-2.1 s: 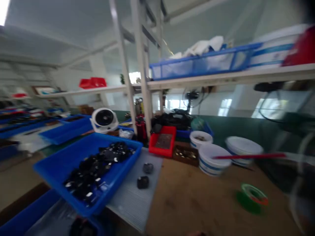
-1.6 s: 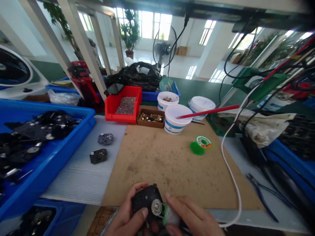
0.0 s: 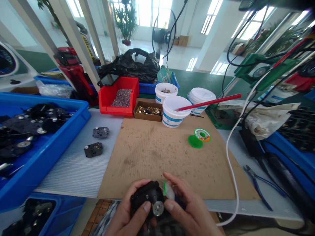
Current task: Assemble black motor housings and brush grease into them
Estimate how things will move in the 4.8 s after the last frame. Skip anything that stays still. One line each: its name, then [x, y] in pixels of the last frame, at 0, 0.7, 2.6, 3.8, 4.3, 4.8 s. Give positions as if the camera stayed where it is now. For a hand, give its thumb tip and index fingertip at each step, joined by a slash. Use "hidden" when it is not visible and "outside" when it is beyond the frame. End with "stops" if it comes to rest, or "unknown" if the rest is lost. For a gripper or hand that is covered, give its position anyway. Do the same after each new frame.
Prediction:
black motor housing with silver motor: [147, 199] [142, 193] [144, 194] hidden hidden hidden
green-tipped test probe with white cable: [170, 192] [165, 206] [163, 206] [160, 198] [197, 158] [197, 161]
green solder wire spool: [199, 138] [199, 138] [199, 138] [199, 138] [199, 138] [130, 163]
left hand: [149, 198]/[147, 185] [145, 192]/[143, 179] [144, 190]/[142, 179] unknown
right hand: [165, 204]/[161, 185] [165, 212]/[158, 190] [165, 199]/[162, 211] [164, 196]/[162, 200] [202, 154]/[201, 149] [138, 169]/[133, 146]

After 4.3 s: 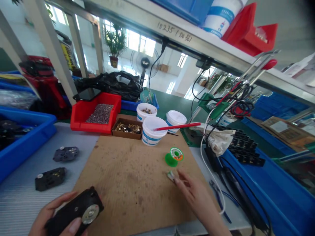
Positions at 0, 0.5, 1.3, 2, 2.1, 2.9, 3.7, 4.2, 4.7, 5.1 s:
black motor housing with silver motor: hidden hidden [82, 201] [91, 206] [91, 207] [97, 207] [108, 162] [81, 193] [85, 200] [79, 203]
green solder wire spool: [174, 157] [99, 194] [95, 200] stops
right hand: [175, 175]/[175, 169] [109, 200]/[106, 171] [117, 153]/[119, 155] [95, 182]/[91, 187] [91, 186]/[89, 189] [83, 195]/[78, 198] [128, 155]/[127, 154] [130, 171]/[126, 171] [126, 167]/[124, 169] [121, 171]/[123, 176]

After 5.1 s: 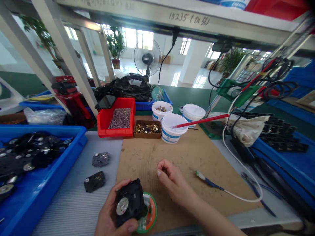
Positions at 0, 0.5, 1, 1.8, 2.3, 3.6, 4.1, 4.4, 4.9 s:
black motor housing with silver motor: [129, 203] [141, 216] [139, 222] [142, 221] [138, 215] [136, 219] [137, 214] stops
left hand: [136, 221]/[129, 183] outside/[137, 195] outside/[138, 199] outside/[138, 198] outside/[128, 192] outside/[131, 198] outside/[127, 193] outside/[125, 192] [148, 233]/[129, 195]
right hand: [157, 172]/[158, 176] [152, 192]/[151, 196] [145, 195]/[143, 203] [142, 194]/[142, 198] [141, 161]/[139, 163] [119, 218]/[123, 210] [137, 158]/[137, 157] [133, 160]/[136, 157] [157, 190]/[154, 193]

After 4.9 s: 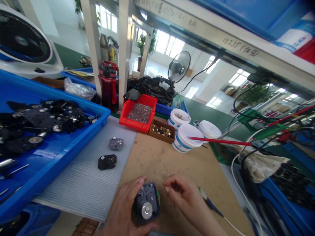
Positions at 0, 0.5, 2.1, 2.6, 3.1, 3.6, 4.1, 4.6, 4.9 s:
black motor housing with silver motor: [147, 203] [146, 203] [152, 186] [152, 190] [152, 194] [156, 200] [158, 199] [150, 202] [156, 191]
black electric screwdriver: [280, 216] [280, 216] hidden hidden hidden [194, 190] [189, 187] hidden [276, 182]
left hand: [153, 223]/[143, 182] [147, 219]/[148, 198] [155, 212]/[145, 173] unknown
right hand: [167, 187]/[164, 190] [155, 223]/[154, 228] unknown

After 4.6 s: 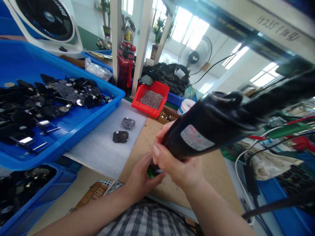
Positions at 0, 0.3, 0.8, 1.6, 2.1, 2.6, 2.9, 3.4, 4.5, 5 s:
black motor housing with silver motor: [157, 169] [162, 162] [164, 163] [165, 163] stops
black electric screwdriver: [207, 128] hidden [252, 130] [237, 123] [272, 134] [260, 141] [244, 141] [237, 131] [215, 133] outside
left hand: [162, 170]/[162, 162] [164, 173]/[161, 150] [167, 169]/[168, 164] [168, 169]/[168, 165] [168, 168]/[168, 164] [169, 169]/[168, 164] [168, 169]/[168, 164] [168, 168]/[168, 164] [168, 168]/[167, 165] [170, 173]/[168, 163]
right hand: [147, 146]/[156, 139] [238, 128]/[228, 118] [226, 124]/[218, 121] [193, 128]/[198, 127] [236, 133]/[227, 127] [217, 141]/[217, 137] [224, 141]/[222, 137] [225, 134]/[218, 129] [200, 139]/[204, 137] outside/[302, 137]

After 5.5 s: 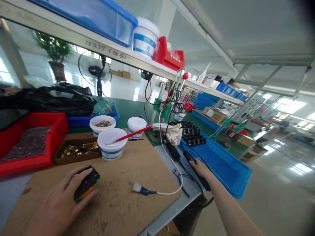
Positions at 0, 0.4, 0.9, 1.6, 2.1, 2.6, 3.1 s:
black motor housing with silver motor: [75, 197] [91, 169] [76, 207] outside outside outside outside
green-tipped test probe with white cable: [139, 189] [139, 189] [140, 175] outside outside outside outside
green solder wire spool: [89, 192] [91, 182] [88, 181] stops
black electric screwdriver: [198, 170] [190, 167] stops
right hand: [189, 158]/[190, 158] [173, 166]/[171, 160] [141, 184]/[136, 174] outside outside outside outside

